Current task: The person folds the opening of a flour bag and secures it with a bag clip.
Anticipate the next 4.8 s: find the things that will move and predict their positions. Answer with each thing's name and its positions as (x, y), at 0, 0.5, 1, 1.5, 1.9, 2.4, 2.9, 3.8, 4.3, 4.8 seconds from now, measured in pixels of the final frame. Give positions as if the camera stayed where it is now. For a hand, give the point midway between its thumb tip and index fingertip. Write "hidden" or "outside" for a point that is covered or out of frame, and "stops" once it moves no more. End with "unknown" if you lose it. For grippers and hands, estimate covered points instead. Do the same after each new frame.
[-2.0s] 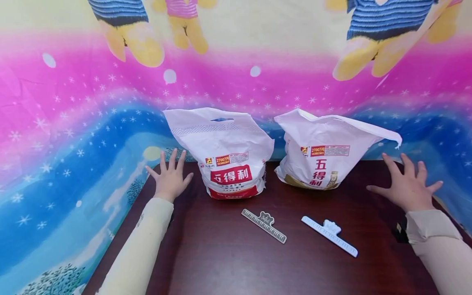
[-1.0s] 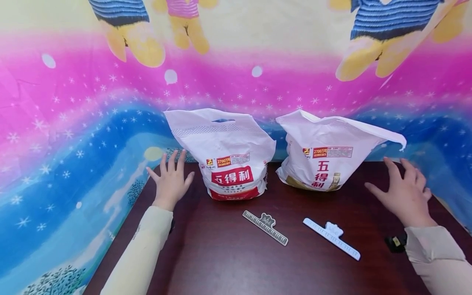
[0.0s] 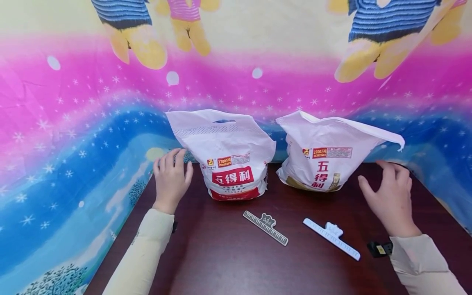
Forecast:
left hand: (189, 157) (196, 153) (201, 148) (209, 142) (214, 139) (221, 133) (227, 128) (234, 118) (237, 117) (238, 114)
right hand: (375, 170) (367, 170) (358, 168) (344, 168) (333, 167) (322, 165) (312, 165) (295, 161) (287, 158) (284, 156)

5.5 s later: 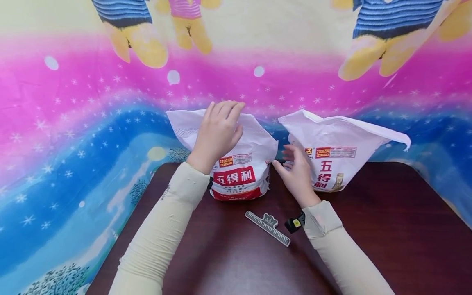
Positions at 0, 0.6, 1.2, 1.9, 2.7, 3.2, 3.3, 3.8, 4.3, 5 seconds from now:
left hand: (244, 113) (244, 114) (245, 114) (239, 115) (238, 114) (236, 116) (237, 116) (236, 117) (236, 120) (236, 121)
right hand: (281, 154) (278, 154) (277, 151) (276, 150) (274, 149) (274, 150) (274, 150) (275, 149) (268, 142) (256, 140)

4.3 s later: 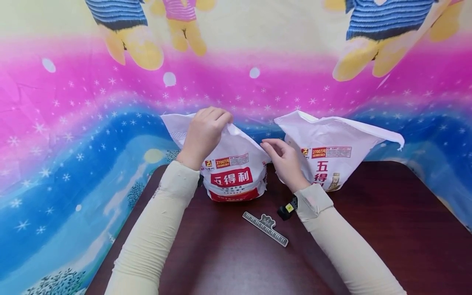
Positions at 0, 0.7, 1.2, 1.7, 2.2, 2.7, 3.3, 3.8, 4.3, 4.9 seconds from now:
left hand: (232, 121) (232, 122) (232, 123) (232, 124) (227, 120) (224, 118) (241, 124) (245, 132) (244, 135) (244, 138)
right hand: (264, 143) (253, 141) (250, 142) stops

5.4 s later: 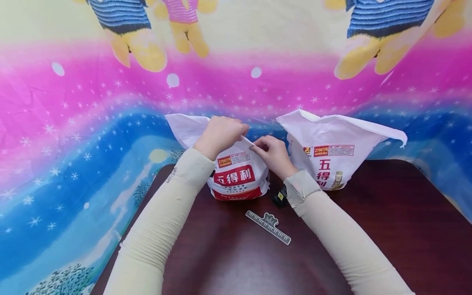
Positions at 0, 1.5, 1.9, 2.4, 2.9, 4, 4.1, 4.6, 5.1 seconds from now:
left hand: (244, 138) (236, 133) (233, 133) (230, 131) (226, 125) (224, 122) stops
right hand: (253, 148) (260, 155) stops

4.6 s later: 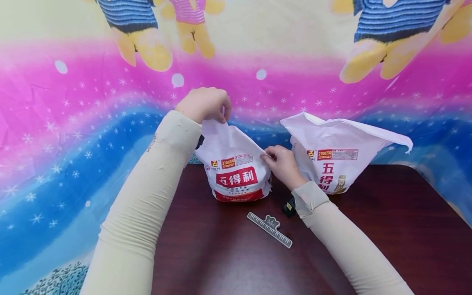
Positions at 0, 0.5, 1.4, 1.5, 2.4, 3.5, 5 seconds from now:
right hand: (263, 156) (266, 157) (269, 167) (269, 171) (270, 191) (270, 210) (271, 220)

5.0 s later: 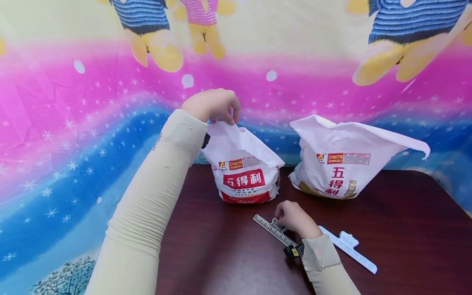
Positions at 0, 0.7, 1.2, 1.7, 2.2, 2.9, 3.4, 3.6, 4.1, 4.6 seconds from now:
grey bag clip: (276, 232) (277, 230) (276, 231) (277, 230) (278, 231) (277, 231) (277, 229) (277, 229) (277, 223) (275, 215)
right hand: (279, 223) (279, 223) (276, 223) (277, 224) (276, 223) (276, 224) (275, 224) (275, 223) (276, 217) (277, 211)

